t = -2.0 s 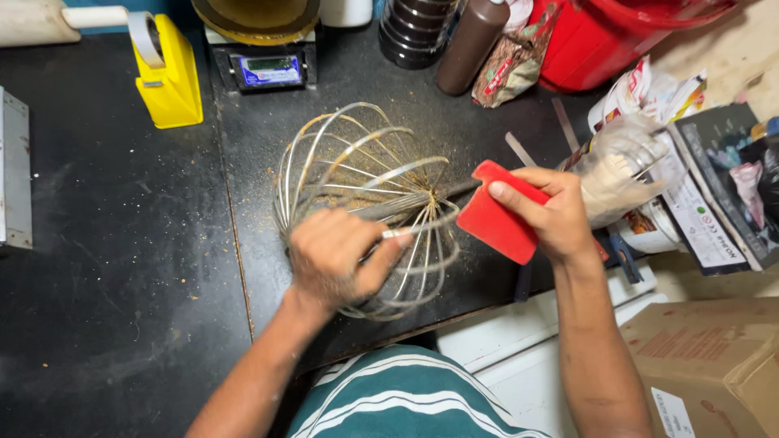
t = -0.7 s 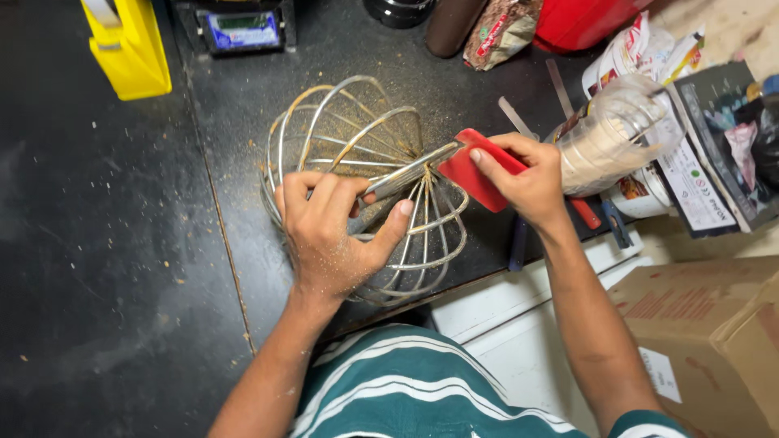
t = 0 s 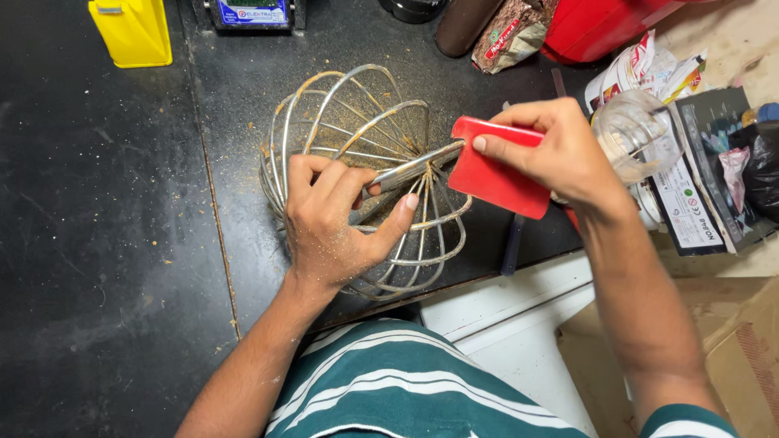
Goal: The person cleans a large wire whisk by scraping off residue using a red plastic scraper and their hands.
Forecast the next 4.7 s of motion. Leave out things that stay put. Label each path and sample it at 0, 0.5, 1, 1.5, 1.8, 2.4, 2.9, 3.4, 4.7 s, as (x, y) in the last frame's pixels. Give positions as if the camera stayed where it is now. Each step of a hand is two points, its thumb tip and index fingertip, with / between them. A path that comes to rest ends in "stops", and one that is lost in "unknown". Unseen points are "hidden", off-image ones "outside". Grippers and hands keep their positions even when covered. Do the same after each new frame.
large metal wire whisk: (366, 183) (360, 179) (365, 181) (366, 189) (376, 188) (378, 183) (381, 168) (365, 166) (369, 178)
red plastic scraper: (500, 168) (461, 192) (506, 180) (412, 188) (487, 170) (455, 152) (513, 166) (362, 163) (387, 158)
left hand: (410, 199)/(375, 190) (416, 193)/(384, 179) (436, 208)/(393, 185) (417, 210)/(385, 184) (368, 202)/(332, 189) (399, 214)/(347, 201) (391, 219)/(332, 194) (393, 218)/(346, 180) (403, 201)/(327, 158)
right hand: (481, 147)/(483, 142) (437, 168)/(436, 165) (495, 150)/(502, 151) (398, 182)/(417, 170) (462, 140)/(466, 135) (451, 155)/(453, 142) (511, 165)/(515, 148) (378, 184)/(396, 173) (391, 160)/(394, 136)

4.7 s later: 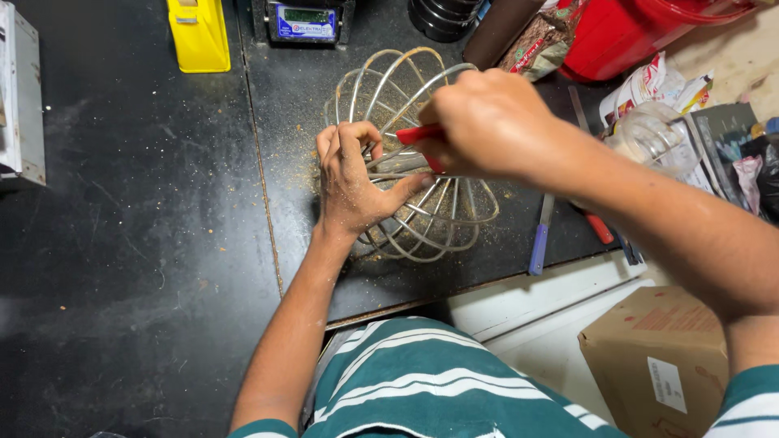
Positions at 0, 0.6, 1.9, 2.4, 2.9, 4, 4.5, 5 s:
large metal wire whisk: (408, 158) (406, 151) (434, 194) (447, 197) (452, 198) (438, 186) (427, 186) (425, 186)
red plastic scraper: (424, 142) (486, 150) (512, 166) (509, 191) (542, 185) (553, 165) (447, 181) (463, 178)
left hand: (435, 180)/(374, 139) (426, 182)/(373, 132) (469, 219)/(409, 199) (470, 248)/(425, 205) (467, 237)/(425, 200) (476, 230)/(420, 197) (472, 213)/(426, 185) (481, 218)/(420, 193)
right hand: (427, 144)/(431, 125) (475, 136)/(479, 131) (510, 162)/(506, 159) (512, 189)/(508, 188) (529, 171)/(525, 174) (530, 154)/(531, 153) (453, 190)/(480, 183) (462, 186)/(491, 178)

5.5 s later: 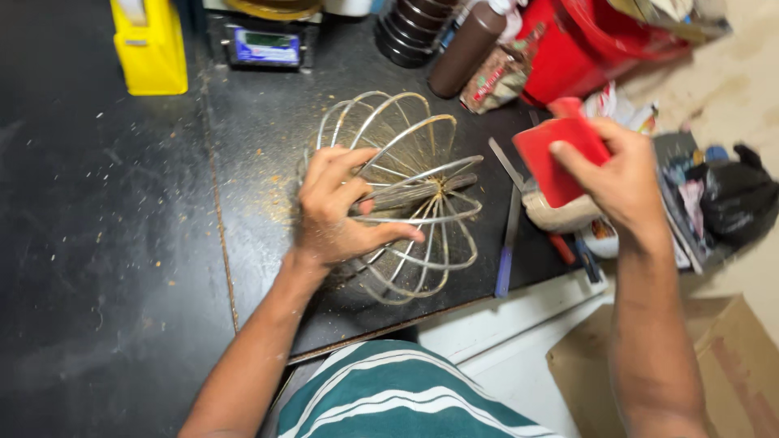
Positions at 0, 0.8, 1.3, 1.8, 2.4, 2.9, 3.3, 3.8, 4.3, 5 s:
large metal wire whisk: (392, 197) (426, 222) (420, 228) (419, 219) (415, 202) stops
red plastic scraper: (562, 152) (499, 215) (505, 207) (499, 221) (457, 203) (466, 206) (506, 201) (521, 206) (486, 208) (491, 210)
left hand: (421, 238)/(362, 215) (470, 270)/(433, 183) (466, 285)/(435, 204) (454, 272)/(437, 192) (441, 238)/(431, 164) (442, 232)/(432, 158) (444, 236)/(435, 162) (444, 240)/(435, 166) (443, 239)/(436, 164) (445, 240)/(426, 177)
right hand: (557, 147)/(558, 134) (500, 201)/(502, 203) (506, 202)/(497, 196) (496, 220)/(493, 216) (481, 232)/(478, 213) (482, 227)/(480, 212) (498, 194)/(500, 188) (517, 197)/(508, 180) (472, 190)/(467, 195) (469, 193)/(475, 203)

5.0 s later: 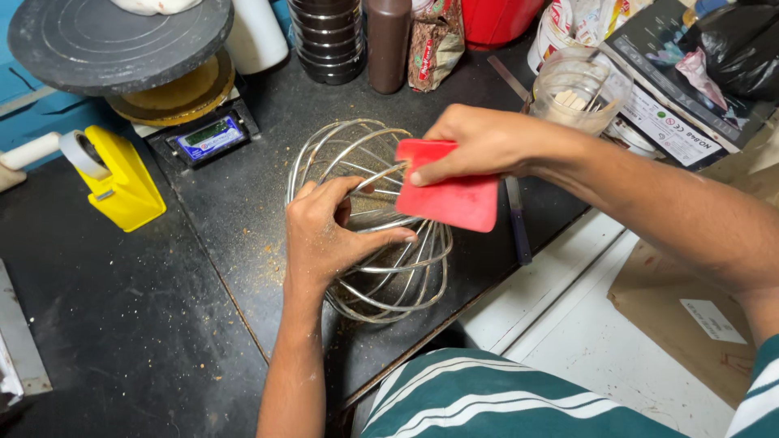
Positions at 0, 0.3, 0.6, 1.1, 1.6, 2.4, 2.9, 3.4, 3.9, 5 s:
red plastic scraper: (447, 185) (451, 170) (427, 170) (452, 155) (387, 150) (396, 142) (478, 137) (456, 199) (441, 195) (378, 180)
left hand: (413, 237)/(367, 190) (417, 226)/(322, 119) (419, 224)/(318, 110) (414, 217)/(300, 119) (410, 213)/(292, 125) (383, 231)/(310, 192) (404, 189)/(347, 129) (396, 285)/(357, 179) (379, 183)/(357, 176) (353, 169)/(333, 153)
right hand: (415, 182)/(432, 185) (418, 166)/(441, 157) (398, 170)/(409, 147) (440, 154)/(446, 144) (398, 162)/(400, 147) (390, 148)/(386, 137) (472, 138)/(467, 119) (440, 195)/(439, 189) (433, 199)/(441, 197) (379, 198)/(390, 190)

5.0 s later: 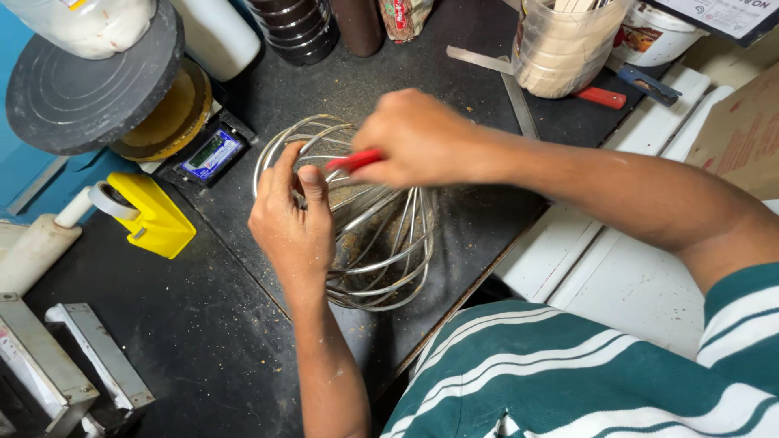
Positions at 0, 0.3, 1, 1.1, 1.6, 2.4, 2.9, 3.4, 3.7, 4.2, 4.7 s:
large metal wire whisk: (347, 211) (348, 209) (339, 222) (338, 222) (333, 217) (328, 236) (324, 227) (309, 240) (310, 240) (305, 237) (310, 226)
red plastic scraper: (354, 161) (447, 149) (433, 161) (436, 161) (441, 195) (474, 231) (438, 189) (450, 187) (431, 219) (453, 209) (386, 203)
left hand: (315, 161)/(300, 143) (352, 161)/(310, 141) (386, 196)/(312, 164) (395, 203)/(315, 164) (408, 211)/(337, 169) (410, 273)/(351, 239) (393, 252)/(352, 245) (388, 263)/(346, 246) (376, 256)/(339, 245) (337, 238)/(334, 239) (303, 254)/(277, 241)
right hand: (358, 180)/(371, 168) (414, 150)/(443, 141) (401, 165)/(431, 149) (400, 166)/(418, 152) (408, 211)/(443, 193) (457, 234)/(453, 223) (432, 201)/(422, 190) (438, 190)/(429, 177) (405, 226)/(409, 212) (424, 203)/(425, 202) (355, 190)/(363, 179)

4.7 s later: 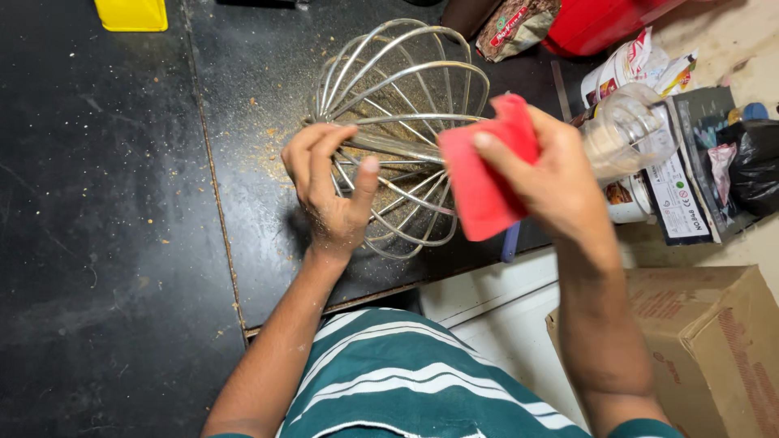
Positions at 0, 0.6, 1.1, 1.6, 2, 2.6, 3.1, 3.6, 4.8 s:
large metal wire whisk: (399, 139) (417, 132) (405, 133) (415, 125) (418, 123) (420, 117) (405, 121) (405, 93) (437, 132)
red plastic scraper: (492, 169) (560, 164) (504, 139) (496, 169) (479, 178) (465, 208) (470, 212) (495, 221) (424, 176)
left hand: (376, 160)/(349, 129) (342, 122)/(334, 102) (390, 123)/(379, 117) (389, 122)/(375, 117) (385, 120)/(373, 118) (386, 118)/(373, 116) (380, 94)/(347, 120) outside/(342, 46) (442, 78)/(411, 50)
right hand: (479, 138)/(480, 133) (543, 157)/(551, 138) (476, 138)/(508, 137) (484, 155)/(487, 155) (470, 168)/(475, 161) (454, 200)/(460, 203) (462, 208)/(468, 204) (497, 215)/(501, 201) (421, 193)/(421, 181)

